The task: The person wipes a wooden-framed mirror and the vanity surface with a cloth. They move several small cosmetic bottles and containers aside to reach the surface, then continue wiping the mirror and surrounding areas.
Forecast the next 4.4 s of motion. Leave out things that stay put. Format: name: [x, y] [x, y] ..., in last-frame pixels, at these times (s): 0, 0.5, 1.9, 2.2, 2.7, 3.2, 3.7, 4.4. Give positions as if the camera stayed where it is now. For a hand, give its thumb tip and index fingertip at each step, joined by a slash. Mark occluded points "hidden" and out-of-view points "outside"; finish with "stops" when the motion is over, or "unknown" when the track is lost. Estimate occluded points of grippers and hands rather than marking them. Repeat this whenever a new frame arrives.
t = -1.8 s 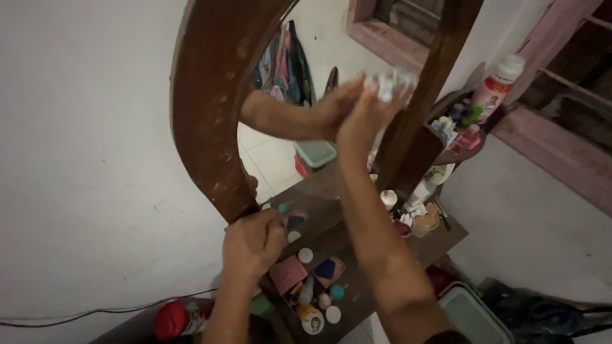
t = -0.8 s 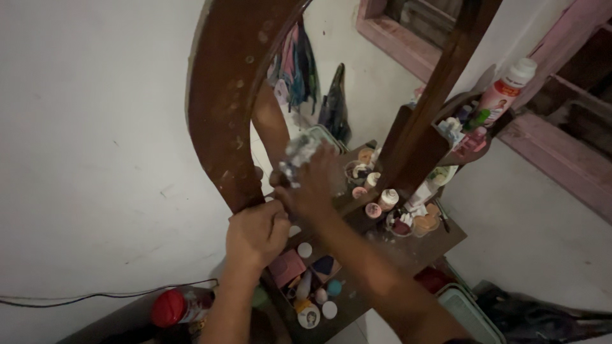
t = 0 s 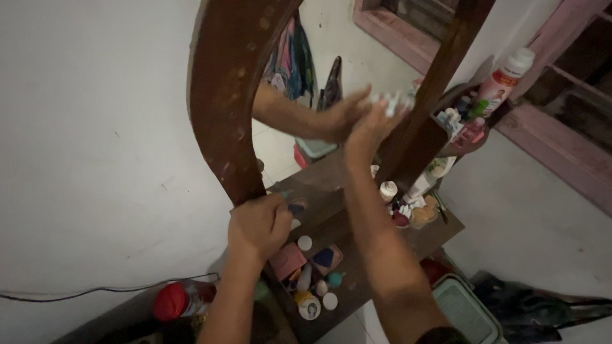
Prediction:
blue and white checkered cloth: [394, 103] [302, 91] [326, 106] [296, 151] [348, 185] [367, 143] [351, 161] [364, 195]
left hand: [283, 204]/[281, 211] [283, 210]/[284, 211] [274, 218]/[280, 221] [271, 217]/[275, 222] [279, 212]/[283, 217] [298, 218]/[296, 214] [310, 214]/[302, 218] [300, 207]/[293, 214]
right hand: [384, 107]/[405, 103] [271, 141]/[309, 96] [296, 133]/[337, 99] [269, 183]/[298, 152] [333, 188]/[347, 186] [361, 152]/[369, 141] [339, 175]/[358, 161] [364, 195]/[371, 195]

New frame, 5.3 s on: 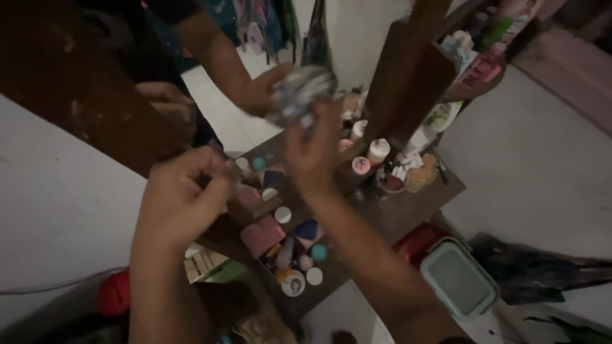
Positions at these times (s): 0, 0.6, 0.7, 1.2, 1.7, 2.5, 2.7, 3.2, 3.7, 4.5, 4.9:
blue and white checkered cloth: [306, 97] [335, 139] [341, 137] [324, 159] [271, 198] [257, 145] [263, 152] [284, 194] [265, 130] [297, 158] [329, 144]
left hand: [229, 165]/[230, 181] [195, 157]/[201, 169] [195, 158]/[198, 166] [211, 149]/[205, 156] [220, 153]/[216, 163] [225, 149]/[221, 159] [227, 150]/[223, 161] [228, 156]/[228, 155] [225, 150]/[223, 161] [205, 151]/[220, 165] [205, 151]/[215, 172]
right hand: [294, 123]/[308, 107] [330, 147]/[348, 132] [336, 146]/[349, 136] [320, 163]/[325, 157] [278, 195]/[288, 186] [256, 160]/[257, 146] [257, 171]/[259, 154] [285, 189]/[286, 182] [282, 134]/[288, 121] [295, 171]/[303, 159] [339, 140]/[332, 138]

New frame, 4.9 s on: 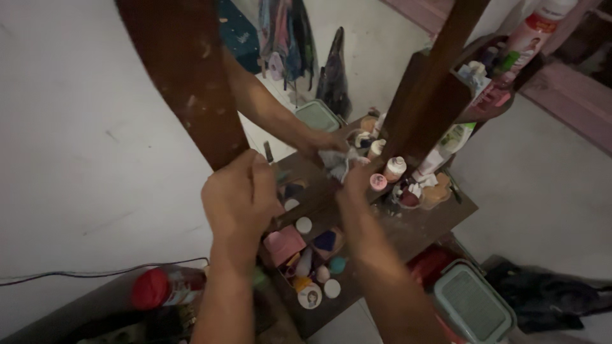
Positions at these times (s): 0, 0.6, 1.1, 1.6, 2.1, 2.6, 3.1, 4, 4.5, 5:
blue and white checkered cloth: [346, 163] [292, 107] [303, 169] [367, 152] [329, 71] [312, 156] [369, 147] [291, 139] [373, 135] [373, 47]
right hand: [356, 160]/[349, 158] [285, 134]/[300, 112] [303, 182]/[307, 169] [374, 150]/[374, 151] [314, 96]/[334, 64] [307, 178]/[310, 158] [370, 150]/[377, 148] [292, 149]/[292, 152] [372, 133]/[386, 126] [351, 63]/[389, 41]

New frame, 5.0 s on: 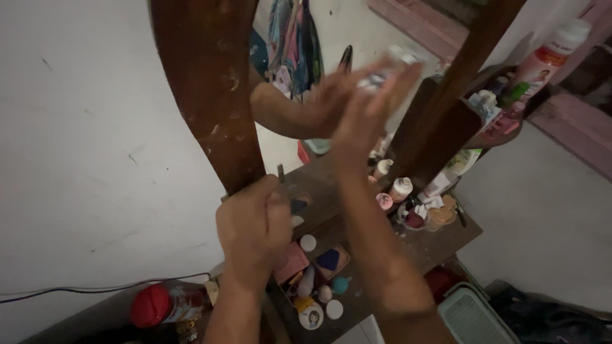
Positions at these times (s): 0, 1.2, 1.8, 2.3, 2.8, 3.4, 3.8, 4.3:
blue and white checkered cloth: [390, 73] [447, 56] [305, 59] [329, 130] [387, 146] [346, 194] [303, 204] [303, 186]
left hand: [276, 190]/[277, 202] [277, 194]/[280, 203] [274, 191]/[280, 199] [277, 190]/[282, 204] [278, 188]/[283, 202] [274, 185]/[277, 197] [274, 187]/[283, 185] [279, 186]/[281, 189]
right hand: [368, 88]/[407, 67] [425, 70]/[454, 55] [272, 125]/[308, 62] [296, 172]/[321, 135] [369, 150]/[398, 148] [343, 196]/[343, 199] [292, 201]/[285, 202] [307, 187]/[294, 190]

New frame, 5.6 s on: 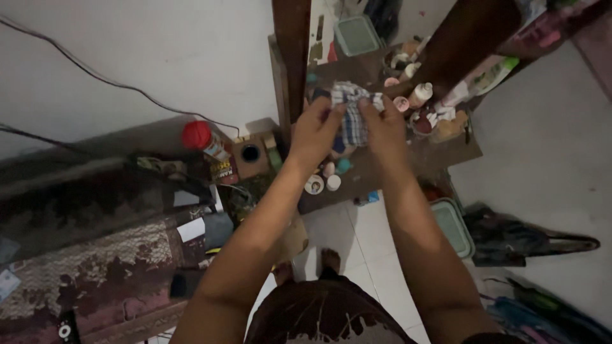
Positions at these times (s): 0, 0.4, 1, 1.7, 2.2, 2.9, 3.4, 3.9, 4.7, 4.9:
blue and white checkered cloth: [353, 115] [339, 133] [333, 151] [321, 204] [307, 240] [298, 236] [298, 238] [295, 239] [292, 235] [292, 235]
gray and yellow microfiber cloth: [218, 232] [218, 232] [218, 232] [218, 232] [218, 232] [218, 232] [218, 232] [218, 232] [229, 227] [229, 226]
left hand: [342, 108]/[337, 118] [335, 139]/[331, 148] [327, 154]/[325, 160] [276, 199]/[283, 206] [302, 266]/[301, 261] [298, 260]/[297, 257] [298, 254]/[291, 240] [295, 258]/[287, 249] [219, 220]/[217, 218] [216, 219]/[217, 215]
right hand: [364, 101]/[360, 92] [350, 119]/[349, 119] [345, 130]/[340, 129] [328, 201]/[328, 204] [309, 235]/[312, 223] [307, 232]/[313, 228] [305, 237]/[303, 233] [306, 239]/[306, 231] [232, 216]/[245, 205] [232, 218]/[237, 212]

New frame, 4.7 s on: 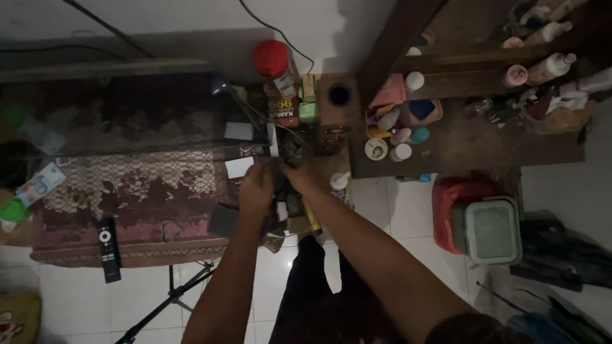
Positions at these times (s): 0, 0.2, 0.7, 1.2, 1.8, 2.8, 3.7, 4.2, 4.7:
gray and yellow microfiber cloth: [275, 178] [275, 176] [293, 188] [397, 161] [516, 138] [490, 142] [490, 145] [504, 132] [501, 125]
left hand: [268, 169]/[266, 164] [265, 166]/[265, 161] [282, 148]/[288, 147] [406, 110]/[393, 124] [504, 80]/[492, 99] [498, 84]/[484, 99] [534, 84]/[507, 91] [511, 61]/[494, 73] [489, 75]/[469, 86]
right hand: [281, 165]/[296, 156] [280, 167]/[286, 161] [304, 179]/[298, 164] [423, 110]/[408, 104] [544, 117]/[574, 96] [549, 98]/[592, 56] [546, 95]/[493, 83] [551, 103]/[518, 87] [547, 119]/[511, 101]

